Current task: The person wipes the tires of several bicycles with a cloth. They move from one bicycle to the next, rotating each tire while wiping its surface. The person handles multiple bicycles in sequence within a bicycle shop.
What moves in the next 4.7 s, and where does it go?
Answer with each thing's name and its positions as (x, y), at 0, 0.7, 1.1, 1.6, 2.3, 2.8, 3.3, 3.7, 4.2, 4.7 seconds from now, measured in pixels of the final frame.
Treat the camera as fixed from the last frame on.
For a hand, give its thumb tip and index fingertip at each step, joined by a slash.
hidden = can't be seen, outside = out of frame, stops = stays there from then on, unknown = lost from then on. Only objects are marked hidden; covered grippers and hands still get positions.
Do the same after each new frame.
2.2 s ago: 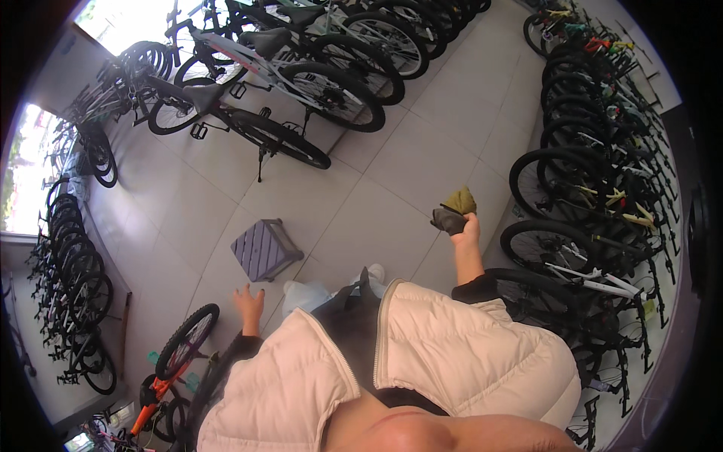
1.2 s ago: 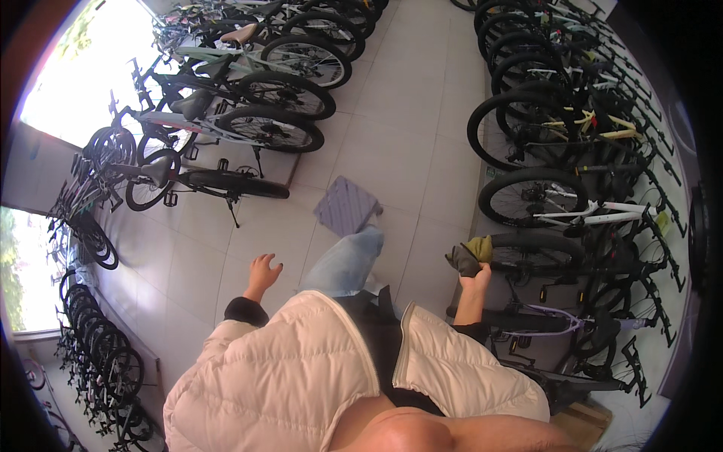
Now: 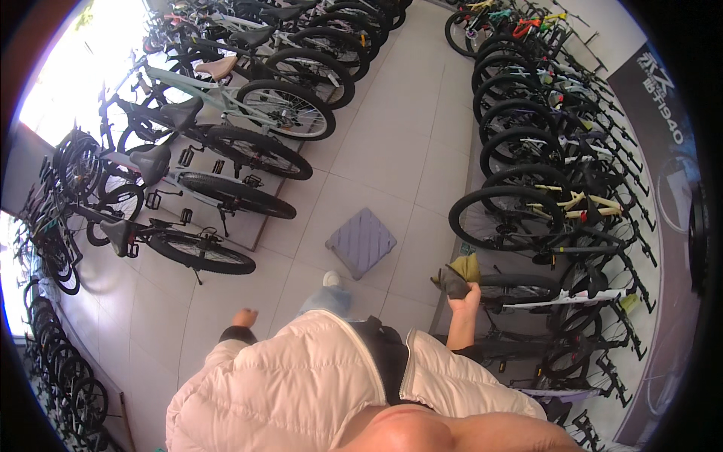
olive and gray cloth: (458, 276) (461, 179) (402, 141) (359, 116) (338, 126) (330, 166) (301, 156) (306, 153) (302, 149) (273, 128)
left hand: (256, 310)/(251, 311) (286, 295)/(280, 300) (298, 281)/(292, 284) (269, 248)/(266, 250) (327, 201)/(323, 203) (314, 208)/(309, 208) (302, 197)/(295, 194) (299, 200)/(294, 197) (305, 204)/(299, 201) (306, 180)/(286, 179)
right hand: (468, 281)/(464, 269) (471, 179)/(462, 175) (414, 136)/(403, 135) (367, 108)/(356, 113) (340, 120)/(333, 126) (332, 160)/(330, 162) (305, 151)/(299, 149) (307, 147)/(303, 147) (305, 143)/(303, 145) (276, 125)/(268, 118)

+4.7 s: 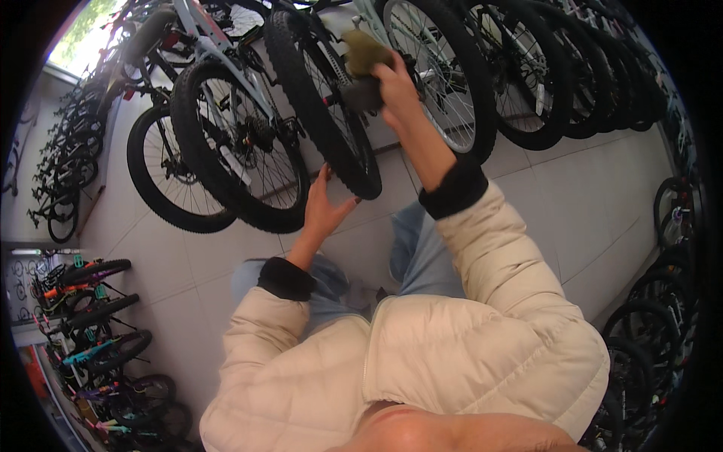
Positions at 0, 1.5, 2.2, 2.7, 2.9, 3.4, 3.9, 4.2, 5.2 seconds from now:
olive and gray cloth: (365, 70) (378, 140) (392, 180) (316, 102) (303, 36) (329, 130) (339, 63) (314, 85) (352, 171)
left hand: (351, 199)/(327, 170) (316, 126)/(274, 106) (320, 124)/(274, 106) (321, 125)/(275, 105) stops
right hand: (371, 67)/(373, 48) (378, 144)/(379, 136) (368, 177)/(367, 176) (326, 99)/(319, 98) (304, 40)/(302, 28) (340, 139)/(330, 135) (345, 78)/(345, 63) (317, 101)/(311, 87) (370, 176)/(355, 173)

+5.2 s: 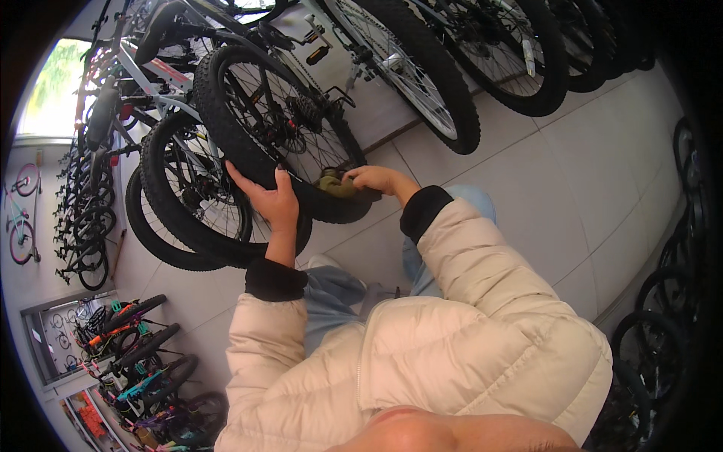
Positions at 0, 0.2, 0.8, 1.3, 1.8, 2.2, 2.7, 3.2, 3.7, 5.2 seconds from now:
olive and gray cloth: (338, 185) (356, 184) (308, 158) (223, 208) (173, 152) (284, 233) (319, 181) (305, 213) (207, 201) (231, 267)
left hand: (280, 169)/(230, 161) (282, 168)/(230, 161) (282, 165)/(237, 153) (215, 245)/(185, 248) (219, 241)/(204, 229) (220, 245)/(212, 232) (233, 241)/(213, 233) (232, 240)/(215, 233) (228, 240)/(215, 229) (208, 271)/(202, 250)
right hand: (357, 187)/(342, 186) (364, 185)/(358, 179) (321, 163)/(303, 149) (227, 210)/(220, 189) (181, 161)/(175, 151) (297, 241)/(288, 231) (314, 188)/(318, 179) (308, 221)/(311, 211) (226, 218)/(216, 207) (242, 263)/(216, 247)

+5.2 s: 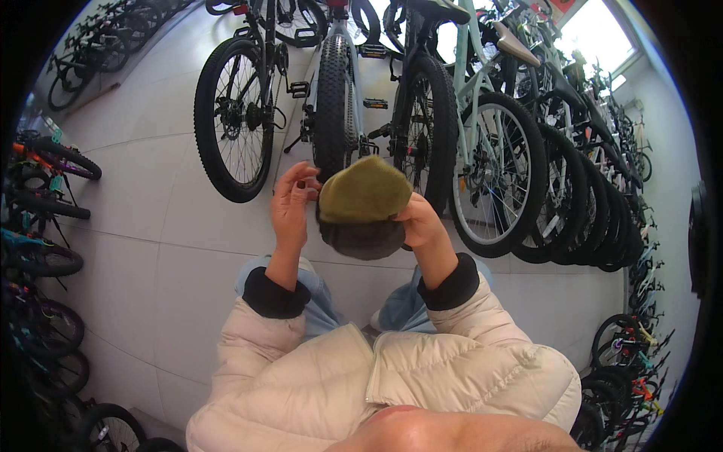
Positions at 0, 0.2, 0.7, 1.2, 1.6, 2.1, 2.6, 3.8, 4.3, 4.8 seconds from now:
olive and gray cloth: (364, 206) (325, 213) (313, 129) (313, 197) (323, 228) (323, 192) (330, 211) (467, 163) (452, 146) (561, 119)
left hand: (302, 186)/(307, 163) (329, 200)/(334, 176) (296, 125)/(301, 115) (314, 199)/(315, 186) (321, 227)/(321, 225) (318, 204)/(315, 198) (333, 224)/(336, 220) (430, 194)/(425, 156) (417, 212)/(412, 175) (424, 212)/(410, 173)
right hand: (391, 211)/(369, 178) (350, 199)/(347, 174) (333, 129)/(350, 103) (330, 134)/(349, 107) (323, 145)/(350, 108) (333, 141)/(363, 106) (329, 142)/(355, 106) (473, 165)/(474, 143) (442, 179)/(441, 164) (544, 151)/(549, 138)

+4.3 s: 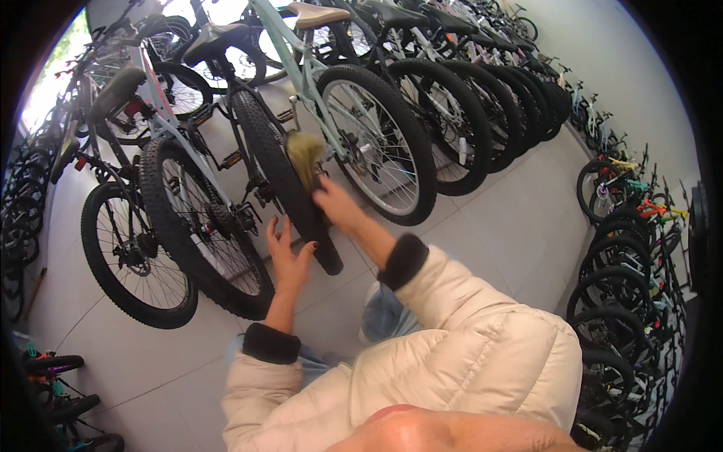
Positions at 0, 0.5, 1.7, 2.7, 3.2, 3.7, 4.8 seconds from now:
olive and gray cloth: (306, 160) (396, 51) (443, 115) (340, 152) (337, 135) (335, 166) (324, 201)
right hand: (317, 198)/(309, 183) (399, 96)/(396, 80) (450, 133)/(455, 116) (353, 153)/(349, 144) (352, 140)/(349, 130) (335, 150)/(329, 142) (329, 192)/(322, 188)

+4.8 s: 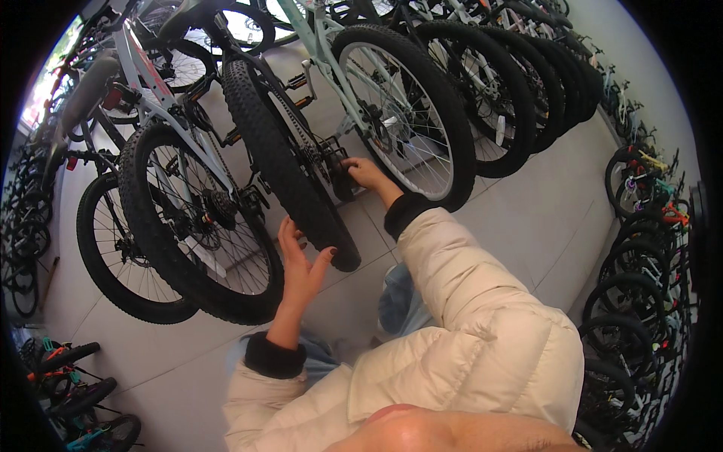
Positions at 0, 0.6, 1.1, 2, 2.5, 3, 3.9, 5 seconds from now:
olive and gray cloth: (341, 179) (294, 109) (311, 106) (312, 144) (357, 237) (362, 242) (350, 224) (352, 232)
left hand: (333, 250)/(291, 218) (333, 254)/(295, 220) (338, 247)/(299, 214) (341, 247)/(303, 212) (337, 246)/(297, 210) (333, 243)/(300, 211) (334, 248)/(300, 219) (331, 247)/(306, 221)
right hand: (348, 169)/(339, 164) (299, 115)/(298, 109) (322, 102)/(321, 94) (324, 161)/(317, 144) (365, 242)/(359, 235) (353, 235)/(347, 232) (351, 214)/(340, 207) (344, 226)/(332, 220)

